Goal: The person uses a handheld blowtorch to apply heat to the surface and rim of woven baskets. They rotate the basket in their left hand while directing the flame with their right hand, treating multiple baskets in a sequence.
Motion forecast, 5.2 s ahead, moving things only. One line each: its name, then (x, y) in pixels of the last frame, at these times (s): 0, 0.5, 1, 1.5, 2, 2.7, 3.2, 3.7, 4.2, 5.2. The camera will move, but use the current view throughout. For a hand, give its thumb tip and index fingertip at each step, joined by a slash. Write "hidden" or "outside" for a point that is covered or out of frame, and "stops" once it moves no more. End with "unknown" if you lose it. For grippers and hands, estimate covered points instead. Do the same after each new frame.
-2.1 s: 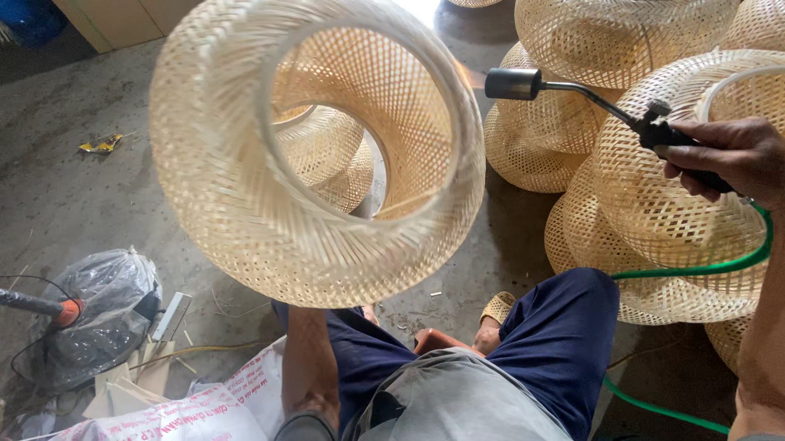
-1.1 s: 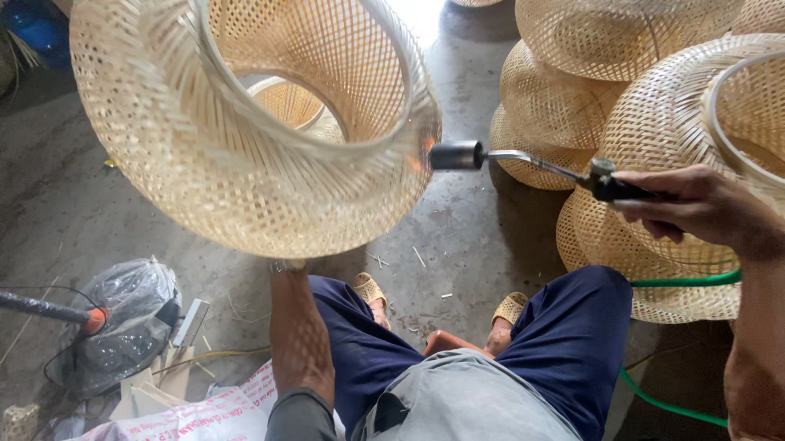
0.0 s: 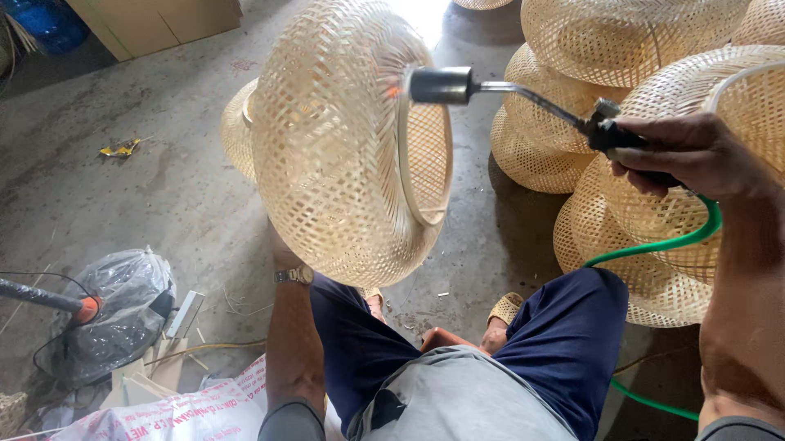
gas blowtorch with green hose: (554, 110) (535, 107) (540, 199) (541, 160) (558, 113) (609, 113) (573, 170) (547, 181) (573, 140) (627, 164)
woven bamboo basket: (350, 141) (339, 140) (305, 110) (329, 108) (361, 149) (329, 139) (276, 73) (328, 75) (386, 145) (342, 154)
left hand: (282, 205)/(302, 187) (279, 203)/(300, 186) (257, 167)/(279, 147) (267, 159)/(279, 131) (294, 174)/(305, 156) (285, 168)/(305, 155) (271, 150)/(289, 132) (273, 129)/(272, 104) (318, 162)/(328, 140) (308, 197)/(321, 188)
right hand: (629, 152)/(608, 124) (581, 149)/(570, 132) (599, 230)/(582, 210) (608, 207)/(587, 184) (625, 157)/(608, 131) (656, 153)/(641, 152) (621, 210)/(609, 190) (609, 218)/(592, 192) (640, 184)/(622, 162) (679, 208)/(661, 195)

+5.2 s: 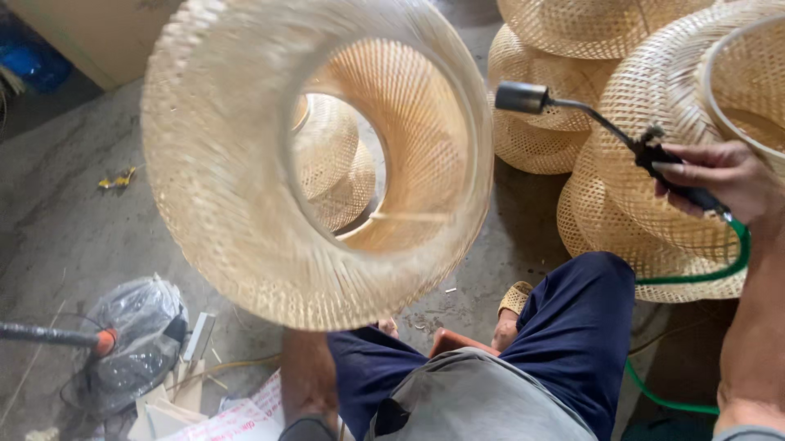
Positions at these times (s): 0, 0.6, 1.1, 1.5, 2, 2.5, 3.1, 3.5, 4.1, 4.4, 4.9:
gas blowtorch with green hose: (613, 129) (550, 191) (526, 193) (544, 155) (566, 116) (581, 182) (550, 124) (568, 211) (595, 176) (579, 176) (548, 168)
woven bamboo basket: (319, 159) (251, 135) (264, 141) (299, 170) (376, 201) (396, 172) (370, 153) (341, 138) (271, 157) (209, 172) (179, 188)
left hand: (292, 208)/(303, 197) (279, 211)/(285, 198) (263, 215)/(270, 201) (262, 215)/(276, 201) (292, 200)/(306, 183) (336, 165)/(341, 152) (307, 210)/(317, 195) (279, 201)/(298, 184) (189, 186)/(186, 162) (102, 201)/(92, 170) (108, 222)/(92, 206)
right hand: (672, 169)/(652, 157) (616, 230)/(593, 208) (572, 214)/(560, 211) (593, 179)/(576, 174) (617, 142)/(602, 141) (663, 217)/(641, 188) (601, 173)/(587, 150) (635, 244)/(613, 220) (630, 235)/(624, 215) (615, 237)/(612, 226) (581, 229)/(580, 216)

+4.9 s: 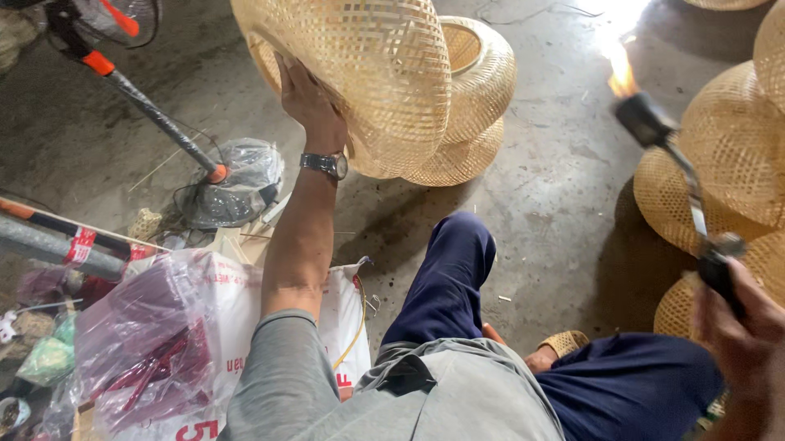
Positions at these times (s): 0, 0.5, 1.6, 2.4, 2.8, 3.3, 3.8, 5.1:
gas blowtorch with green hose: (697, 211) (526, 192) (517, 181) (587, 144) (696, 78) outside outside (764, 164)
woven bamboo basket: (350, 67) (355, 79) (363, 81) (363, 59) (439, 68) (510, 111) (475, 127) (432, 85)
left hand: (292, 66)/(285, 49) (326, 91)/(307, 80) (363, 113)/(341, 97) (410, 118)/(394, 96) (427, 128)/(419, 105) (417, 119)/(432, 101) (392, 151)/(409, 137) (365, 85)/(353, 66)
right hand: (696, 285)/(701, 274) (567, 247)/(572, 207) (560, 241)/(574, 203) (635, 215)/(653, 172) (733, 179)/(744, 138) (770, 195)/(777, 159) (745, 230)/(750, 190) (760, 254)/(770, 264)

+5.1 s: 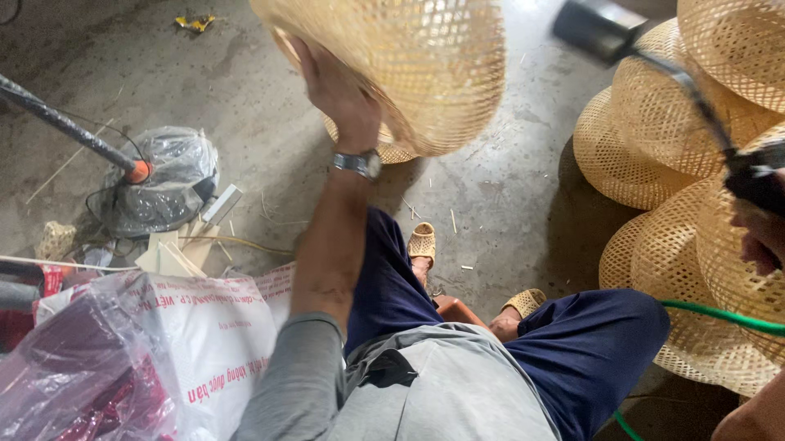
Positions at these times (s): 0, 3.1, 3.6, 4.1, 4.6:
gas blowtorch with green hose: (714, 129) (590, 129) (649, 87) hidden hidden
woven bamboo basket: (392, 55) hidden (368, 10) stops
right hand: (709, 214)/(717, 222) (603, 174)/(608, 159) (643, 141)/(646, 135) (732, 211)/(718, 216) (745, 229)/(731, 238)

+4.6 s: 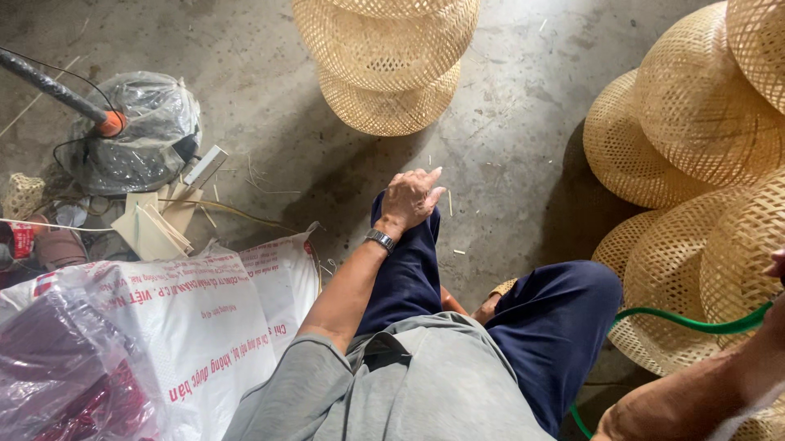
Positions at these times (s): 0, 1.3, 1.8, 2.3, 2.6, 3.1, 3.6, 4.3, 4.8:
gas blowtorch with green hose: hidden (686, 153) (687, 167) (682, 94) (698, 147) (759, 135) outside outside outside
woven bamboo basket: (386, 6) outside outside outside outside outside stops
woven bamboo basket: (385, 47) (378, 79) (379, 56) (364, 11) (373, 11) stops
woven bamboo basket: (388, 104) (375, 121) (375, 107) (365, 72) (380, 73) stops
left hand: (444, 191)/(440, 171) (381, 135)/(407, 140) (378, 119)/(400, 114) (358, 89)/(382, 94) (362, 99)/(386, 113) (378, 195)/(375, 201) (386, 167)/(380, 156) (750, 325)/outside outside
right hand: (783, 264)/(763, 269) (667, 177)/(669, 187) (663, 190)/(665, 196) (670, 200)/(674, 204) (669, 202)/(674, 203) (702, 188)/(712, 180) outside outside outside

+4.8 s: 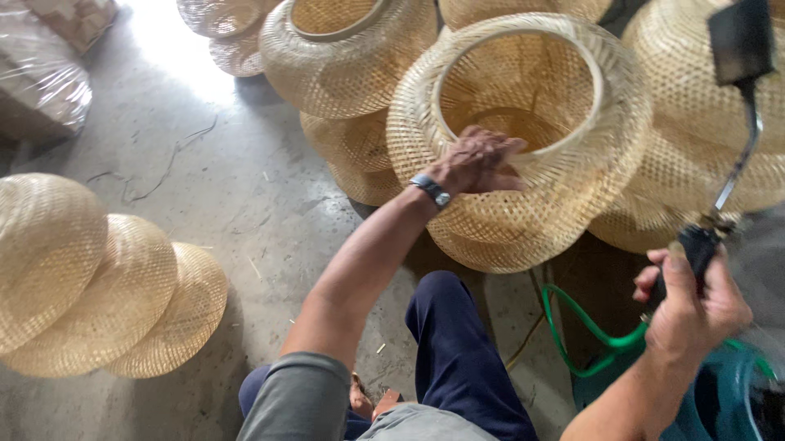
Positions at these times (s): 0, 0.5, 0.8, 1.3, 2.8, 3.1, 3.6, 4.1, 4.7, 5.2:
gas blowtorch with green hose: (732, 181) (766, 225) (759, 225) (721, 236) (626, 236) (595, 217) (397, 203) (386, 248) (377, 254) (374, 241)
woven bamboo basket: (518, 126) (548, 121) (544, 115) (463, 127) (342, 284) (341, 282) (330, 275) stops
left hand: (521, 191)/(523, 144) (556, 153)/(531, 158) (544, 109)/(534, 112) (410, 65)/(414, 64) (390, 281)/(383, 276) (384, 282)/(373, 270) (282, 341)/(253, 327) (270, 355)/(244, 347) stops
right hand: (672, 254)/(671, 246) (720, 261)/(712, 262) (719, 258)/(709, 266) (708, 249)/(698, 242) (616, 209)/(611, 218) (590, 214)/(586, 220) (431, 227)/(426, 215) (412, 262)/(418, 251) (400, 262)/(406, 252) (394, 249)/(399, 239)

